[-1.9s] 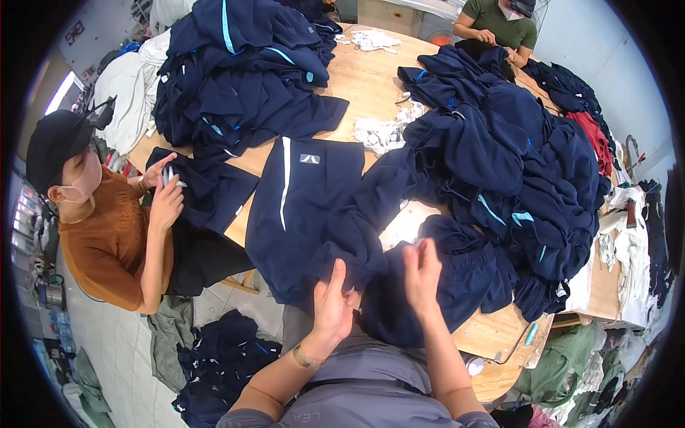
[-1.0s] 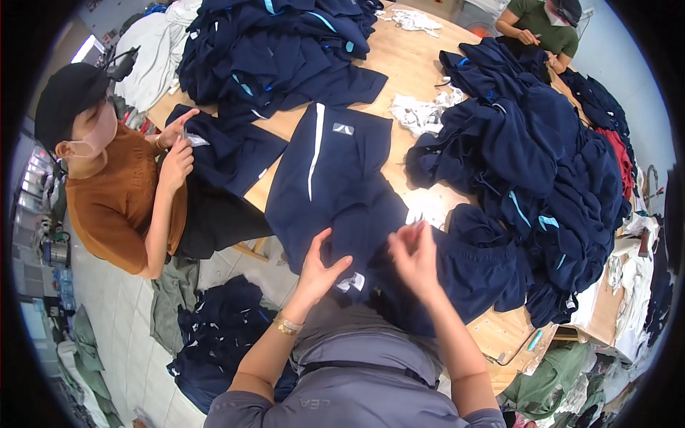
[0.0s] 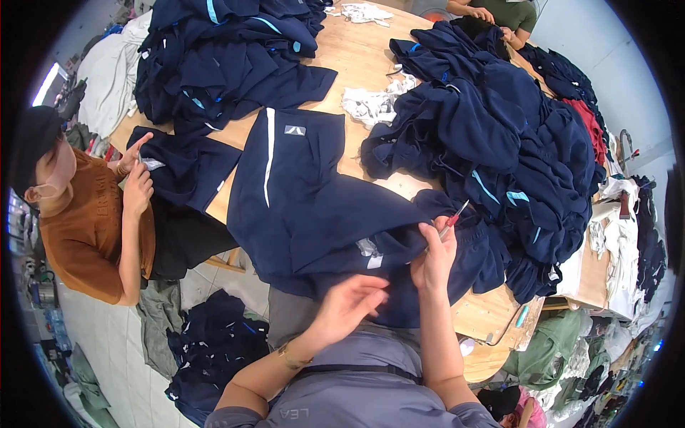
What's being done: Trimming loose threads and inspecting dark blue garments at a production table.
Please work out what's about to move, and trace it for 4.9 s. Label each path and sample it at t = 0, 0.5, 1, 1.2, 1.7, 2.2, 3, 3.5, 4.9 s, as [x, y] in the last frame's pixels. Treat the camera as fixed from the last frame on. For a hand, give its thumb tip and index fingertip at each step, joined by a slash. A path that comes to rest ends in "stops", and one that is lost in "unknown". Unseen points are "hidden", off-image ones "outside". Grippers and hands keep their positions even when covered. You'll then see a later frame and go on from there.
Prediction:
navy shorts with white stripe: [321, 214] [315, 210] [308, 208] stops
red-handled thread snips: [453, 219] [433, 242] [395, 247] [372, 248] [370, 255] [398, 262] [431, 238] [421, 235] [392, 266]
left hand: [374, 288]/[379, 280] [353, 250]/[363, 246] [352, 249]/[357, 243] [350, 250]/[356, 246] [355, 255]/[358, 253] [338, 242]/[346, 239] [359, 255]/[347, 232] [361, 255]/[349, 234] [349, 247]/[350, 229]
right hand: [422, 224]/[440, 225] [408, 248]/[421, 250] [385, 254]/[399, 256] [368, 263]/[387, 262] [366, 266]/[385, 263] [369, 263]/[395, 259] [390, 245]/[410, 248] [381, 251]/[403, 248] [375, 258]/[394, 256]

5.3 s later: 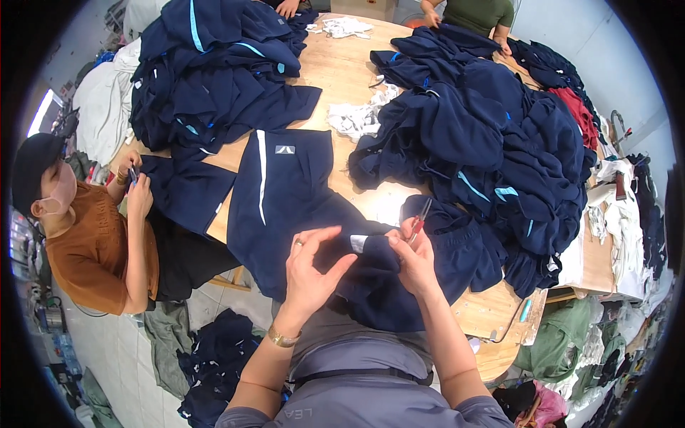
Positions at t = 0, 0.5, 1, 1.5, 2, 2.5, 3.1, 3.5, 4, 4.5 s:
navy shorts with white stripe: [304, 218] [315, 235] [309, 233] [314, 229] [308, 229] [302, 229] [302, 229] [305, 227] [308, 230] [313, 228]
red-handled thread snips: [420, 221] [418, 250] [390, 225] [416, 225] [432, 240] [377, 257] [374, 259] [374, 257] [394, 264] [428, 224]
left hand: [350, 256]/[337, 234] [325, 210]/[323, 212] [313, 190]/[304, 193] [351, 284]/[340, 274] [338, 245]/[346, 254] [337, 249]/[349, 257] [335, 254]/[351, 260] [337, 255]/[359, 253] [345, 252]/[362, 252] [368, 249]/[367, 238]
right hand: [391, 240]/[406, 236] [400, 263]/[415, 260] [378, 245]/[393, 234] [397, 231]/[410, 229] [405, 246]/[423, 246] [367, 267]/[388, 266] [365, 268]/[389, 269] [365, 265]/[389, 267] [374, 253]/[389, 249] [397, 237]/[412, 239]

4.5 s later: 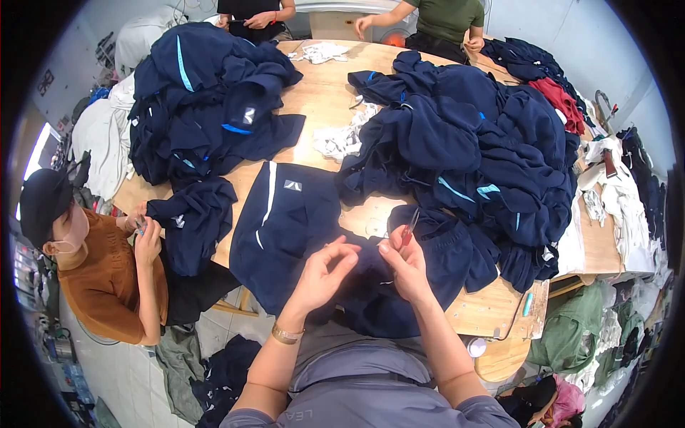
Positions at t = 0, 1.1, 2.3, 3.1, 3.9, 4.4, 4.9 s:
navy shorts with white stripe: [303, 244] [296, 240] [291, 238] [291, 238] [295, 239] [291, 241] [288, 239]
red-handled thread snips: [409, 230] [374, 254] [372, 257] [376, 257] [382, 256] [390, 243] [373, 242]
left hand: [355, 259]/[354, 250] [336, 240]/[337, 242] [341, 245]/[340, 247] [337, 243]/[338, 244] [340, 239]/[341, 241] [339, 238]/[336, 233] [335, 236]/[332, 230]
right hand: [381, 245]/[396, 246] [370, 259]/[387, 258] [362, 270]/[382, 260] [367, 270]/[386, 262] [358, 258]/[366, 246] [374, 250]/[382, 246] [355, 255]/[369, 247]

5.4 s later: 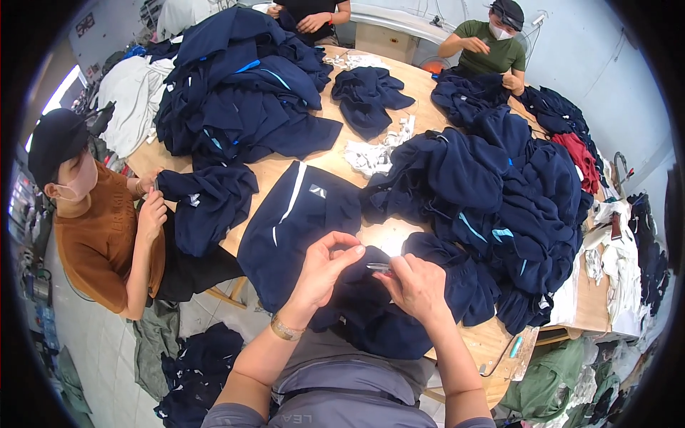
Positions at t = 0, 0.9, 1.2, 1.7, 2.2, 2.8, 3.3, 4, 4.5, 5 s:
navy shorts with white stripe: [307, 242] [305, 244] [307, 245] [308, 245] [325, 269] [327, 261] [338, 262] [331, 262] [335, 266] [334, 267]
red-handled thread snips: [382, 267] [387, 268] [384, 268] [386, 265] [400, 247] [393, 317] [431, 304] [437, 304] [413, 300] [384, 296]
left hand: [360, 250]/[357, 241] [368, 253]/[364, 242] [369, 252]/[365, 242] [372, 252]/[368, 243] [365, 255]/[366, 231] [320, 308]/[324, 305] [334, 237]/[331, 230] [308, 192]/[304, 194] [338, 273]/[343, 272] [347, 280]/[351, 276]
right hand: [376, 276]/[396, 269] [383, 276]/[400, 268] [384, 275]/[402, 267] [382, 276]/[399, 266] [383, 258]/[396, 242] [384, 309]/[391, 309] [423, 298]/[433, 300] [427, 294]/[439, 297] [378, 298]/[391, 302] [375, 299]/[385, 303]

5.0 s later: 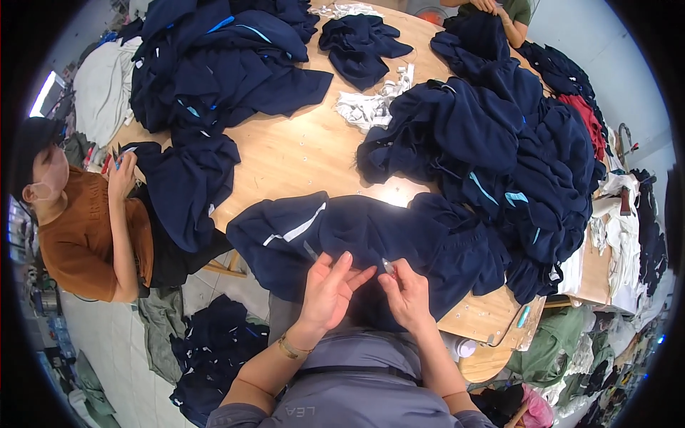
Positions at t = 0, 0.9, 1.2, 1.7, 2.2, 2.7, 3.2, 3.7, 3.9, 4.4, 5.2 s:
navy shorts with white stripe: [332, 241] [335, 240] [336, 238] [336, 238] [338, 237] [338, 237] [337, 237] [336, 238] [338, 238] [340, 236] [355, 253]
red-handled thread snips: [390, 269] [382, 266] [378, 267] [382, 264] [380, 266] [382, 263] [376, 266] [379, 266] [377, 266] [387, 262] [402, 247]
left hand: [347, 255]/[351, 250] [344, 256]/[350, 250] [338, 252]/[351, 248] [341, 255]/[355, 253] [336, 253]/[348, 246] [337, 256]/[347, 245] [341, 255]/[349, 246] [342, 255]/[351, 247] [339, 253]/[349, 248] [340, 252]/[349, 249] [357, 244]/[357, 235]
right hand: [380, 274]/[391, 277] [371, 275]/[386, 274] [369, 275]/[386, 273] [370, 271]/[386, 271] [371, 274]/[384, 275] [373, 271]/[387, 273] [367, 275]/[385, 274] [369, 275]/[388, 272] [367, 275]/[388, 272] [377, 270]/[392, 268] [375, 256]/[383, 249]

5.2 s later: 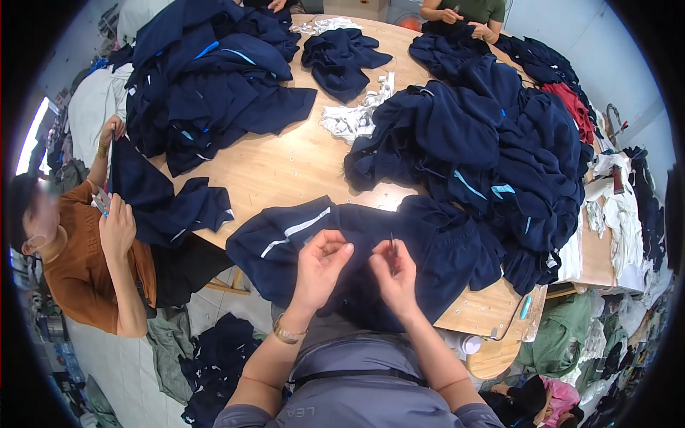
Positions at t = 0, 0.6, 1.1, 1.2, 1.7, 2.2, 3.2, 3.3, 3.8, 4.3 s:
navy shorts with white stripe: [348, 257] [357, 267] [360, 270] [360, 269] [360, 271] [357, 272] [363, 264] [371, 264] [373, 238] [383, 252]
red-handled thread snips: [393, 248] [412, 251] [418, 241] [422, 239] [394, 258] [394, 260] [415, 240] [421, 238] [512, 199] hidden
left hand: [349, 248]/[348, 240] [363, 251]/[378, 234] [373, 250]/[365, 246] [370, 246]/[363, 241] [369, 245]/[360, 241] [367, 242]/[363, 238] [372, 232]/[369, 236] [369, 237]/[358, 231] [258, 153]/[261, 144] [330, 233]/[332, 212]
right hand: [367, 259]/[375, 252] [394, 253]/[386, 254] [393, 243]/[388, 245] [400, 240]/[391, 243] [387, 264]/[400, 265] [383, 267]/[402, 265] [389, 245]/[387, 244] [388, 244]/[393, 245] [481, 178]/[482, 186] [426, 217]/[428, 215]

